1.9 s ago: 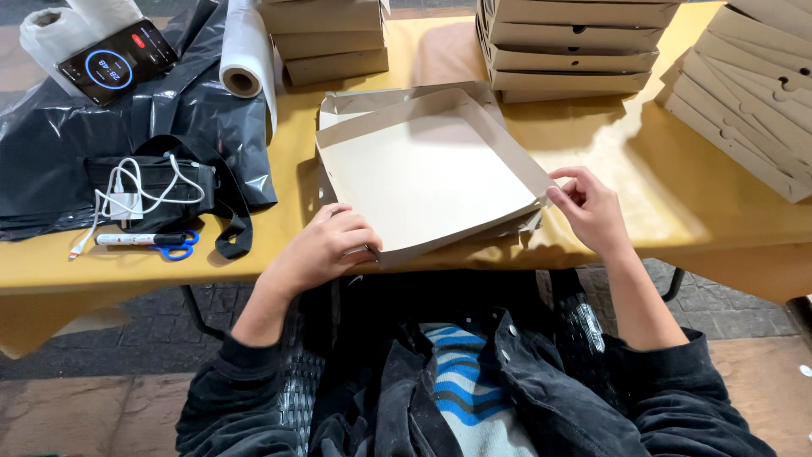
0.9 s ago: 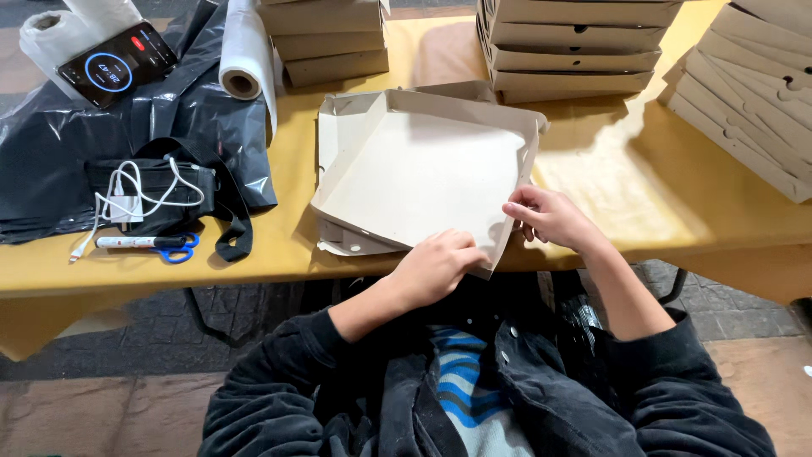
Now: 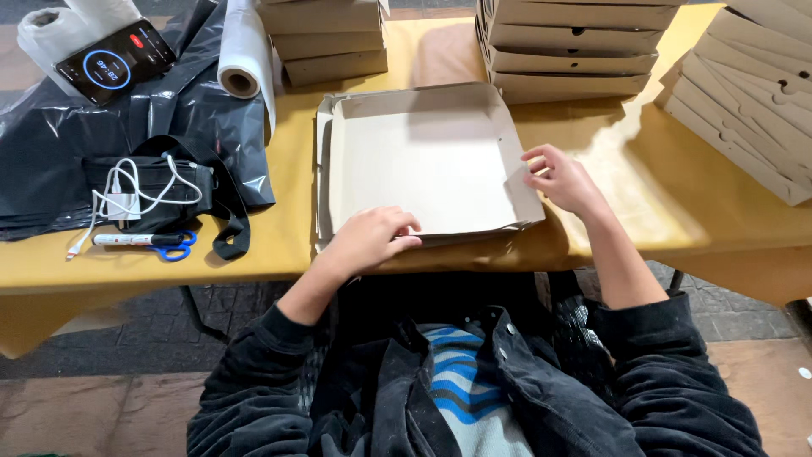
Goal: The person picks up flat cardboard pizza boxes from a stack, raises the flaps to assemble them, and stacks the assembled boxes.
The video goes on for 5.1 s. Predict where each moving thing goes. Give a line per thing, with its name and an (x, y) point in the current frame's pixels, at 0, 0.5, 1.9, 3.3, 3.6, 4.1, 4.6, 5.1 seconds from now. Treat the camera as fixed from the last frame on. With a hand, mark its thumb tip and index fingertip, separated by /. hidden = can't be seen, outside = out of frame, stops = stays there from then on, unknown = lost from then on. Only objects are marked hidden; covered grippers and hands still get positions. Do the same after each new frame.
left hand: (418, 242)/(416, 234) (340, 235)/(356, 237) (334, 221)/(351, 226) (374, 262)/(371, 210) (409, 233)/(412, 196) (470, 118)/(469, 94) (487, 104)/(482, 90) (466, 104)/(463, 98)
right hand: (527, 183)/(524, 160) (524, 168)/(524, 152) (462, 235)/(455, 230) (433, 248)/(421, 220) (461, 220)/(450, 202) (519, 79)/(521, 70) outside outside

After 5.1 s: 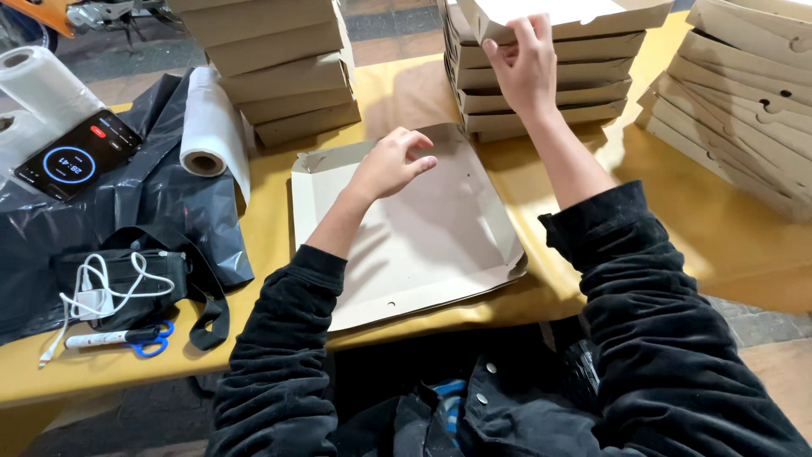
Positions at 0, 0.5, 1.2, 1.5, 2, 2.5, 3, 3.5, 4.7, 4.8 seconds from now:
shallow cardboard pizza box tray: (565, 8) (453, 54) (380, 180) (384, 217) (384, 215) (388, 213) (385, 216) (396, 215) (405, 216) (405, 216)
left hand: (434, 160)/(431, 152) (316, 133)/(332, 130) (283, 275)/(250, 234) (311, 290)/(303, 261) (401, 285)/(394, 264) (482, 262)/(475, 259) (479, 265)/(469, 266) (363, 265)/(365, 263) (334, 285)/(347, 294) (334, 284)/(345, 292)
right hand: (486, 41)/(504, 36) (503, 147)/(520, 130) (481, 269)/(490, 255) (488, 263)/(492, 262) (486, 265)/(484, 255) (491, 263)/(496, 256) (498, 265)/(495, 257) (522, 248)/(519, 240) (443, 286)/(436, 268) (435, 290)/(428, 270)

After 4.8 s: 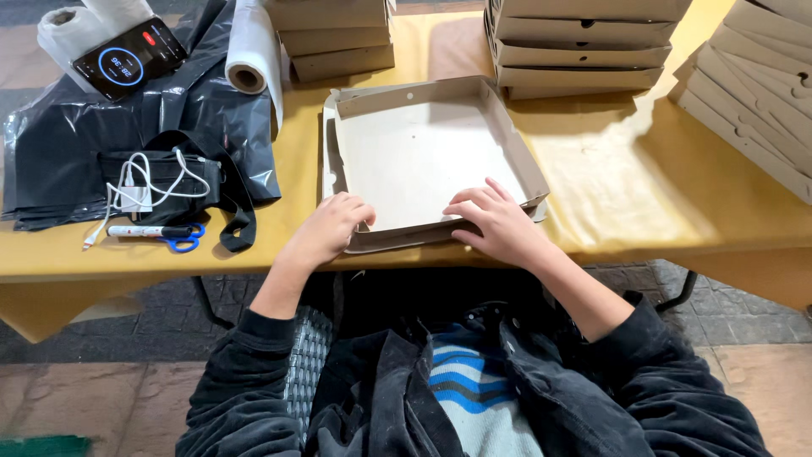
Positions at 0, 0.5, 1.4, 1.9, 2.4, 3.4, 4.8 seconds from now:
shallow cardboard pizza box tray: (434, 159) (439, 161) (453, 203) (441, 181) (430, 156) (436, 170) (447, 174)
left hand: (357, 219)/(366, 227) (356, 224)/(357, 225) (342, 229)/(348, 214) (359, 238)/(350, 231) (408, 237)/(391, 234) (400, 258)/(394, 256) (338, 231)/(341, 241)
right hand: (454, 231)/(450, 211) (466, 227)/(459, 223) (544, 241)/(535, 242) (547, 181)/(548, 168) (462, 243)/(452, 212) (465, 231)/(465, 236) (543, 172)/(535, 179)

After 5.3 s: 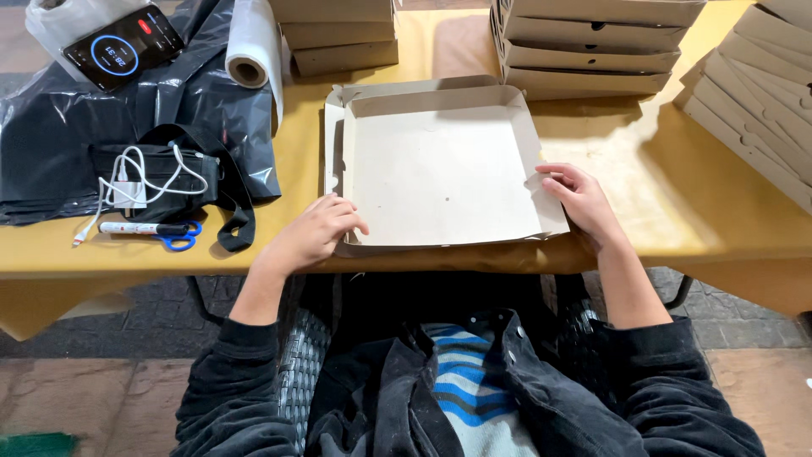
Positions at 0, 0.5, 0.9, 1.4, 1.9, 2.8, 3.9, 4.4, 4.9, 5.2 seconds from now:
shallow cardboard pizza box tray: (599, 5) (599, 5) (599, 5) (599, 5) (599, 5) (599, 5) outside outside outside outside
left hand: (350, 227)/(360, 232) (357, 237)/(361, 240) (359, 246)/(356, 225) (353, 241)/(347, 205) (356, 253)/(346, 200) (472, 90)/(475, 70) (527, 3)/outside outside outside outside
right hand: (545, 182)/(538, 168) (543, 184)/(538, 171) (544, 192)/(541, 163) (532, 192)/(530, 158) (527, 185)/(526, 163) (575, 23)/(570, 23) outside outside outside outside

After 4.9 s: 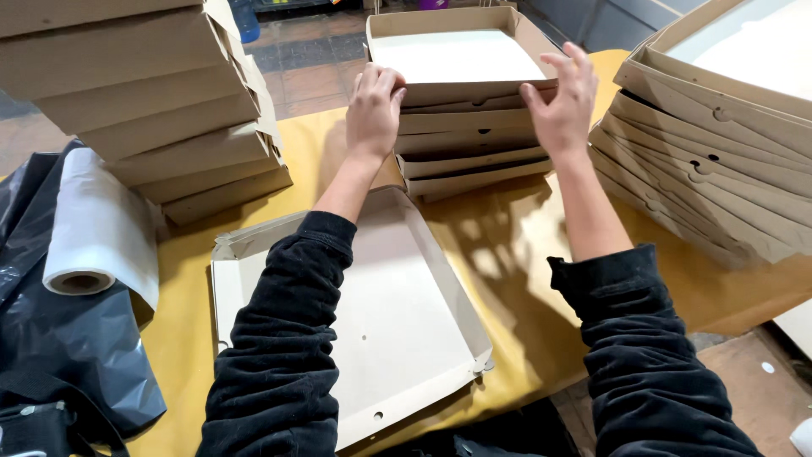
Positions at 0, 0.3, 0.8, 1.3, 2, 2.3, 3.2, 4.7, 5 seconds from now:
shallow cardboard pizza box tray: (463, 56) (468, 44) (457, 55) (379, 171) (389, 300) (360, 366) (342, 320) (347, 330) (348, 329)
left hand: (402, 90)/(402, 88) (403, 89)/(403, 87) (369, 116)/(366, 118) (289, 271)/(289, 275) outside outside (450, 370)/(455, 365) (261, 428)/(283, 435) (263, 426)/(281, 436)
right hand: (523, 85)/(535, 60) (558, 81)/(577, 50) (558, 98)/(581, 92) (513, 215)/(537, 210) (541, 295)/(559, 280) (498, 295)/(501, 279) (470, 355)/(454, 337) (474, 355)/(470, 347) (470, 352)/(466, 346)

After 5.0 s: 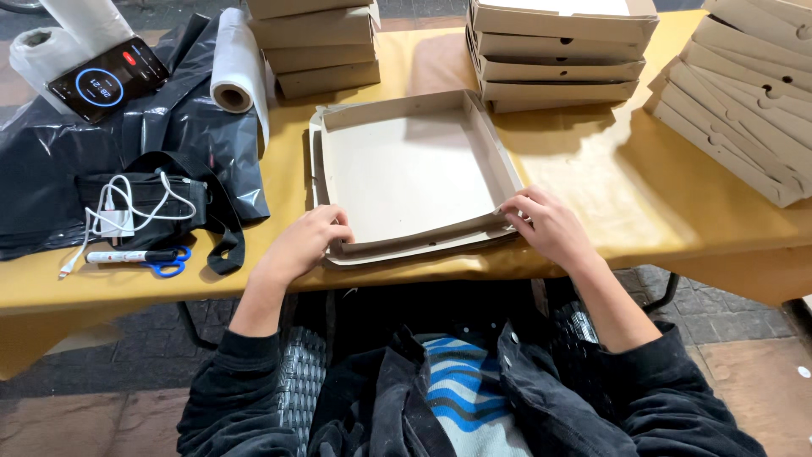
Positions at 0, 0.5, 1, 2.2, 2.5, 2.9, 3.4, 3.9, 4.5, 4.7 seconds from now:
left hand: (332, 237)/(344, 247) (338, 229)/(350, 236) (336, 231)/(351, 242) (505, 213)/(502, 207) (501, 207)/(499, 203) (503, 213)/(502, 203) (429, 228)/(427, 222) (349, 249)/(349, 242) (325, 236)/(337, 246) (329, 233)/(340, 244)
right hand: (508, 216)/(506, 210) (507, 215)/(504, 212) (507, 214)/(502, 210) (510, 210)/(513, 191) (510, 208)/(513, 190) (522, 207)/(518, 187) (535, 209)/(519, 195) (526, 205)/(517, 194) stops

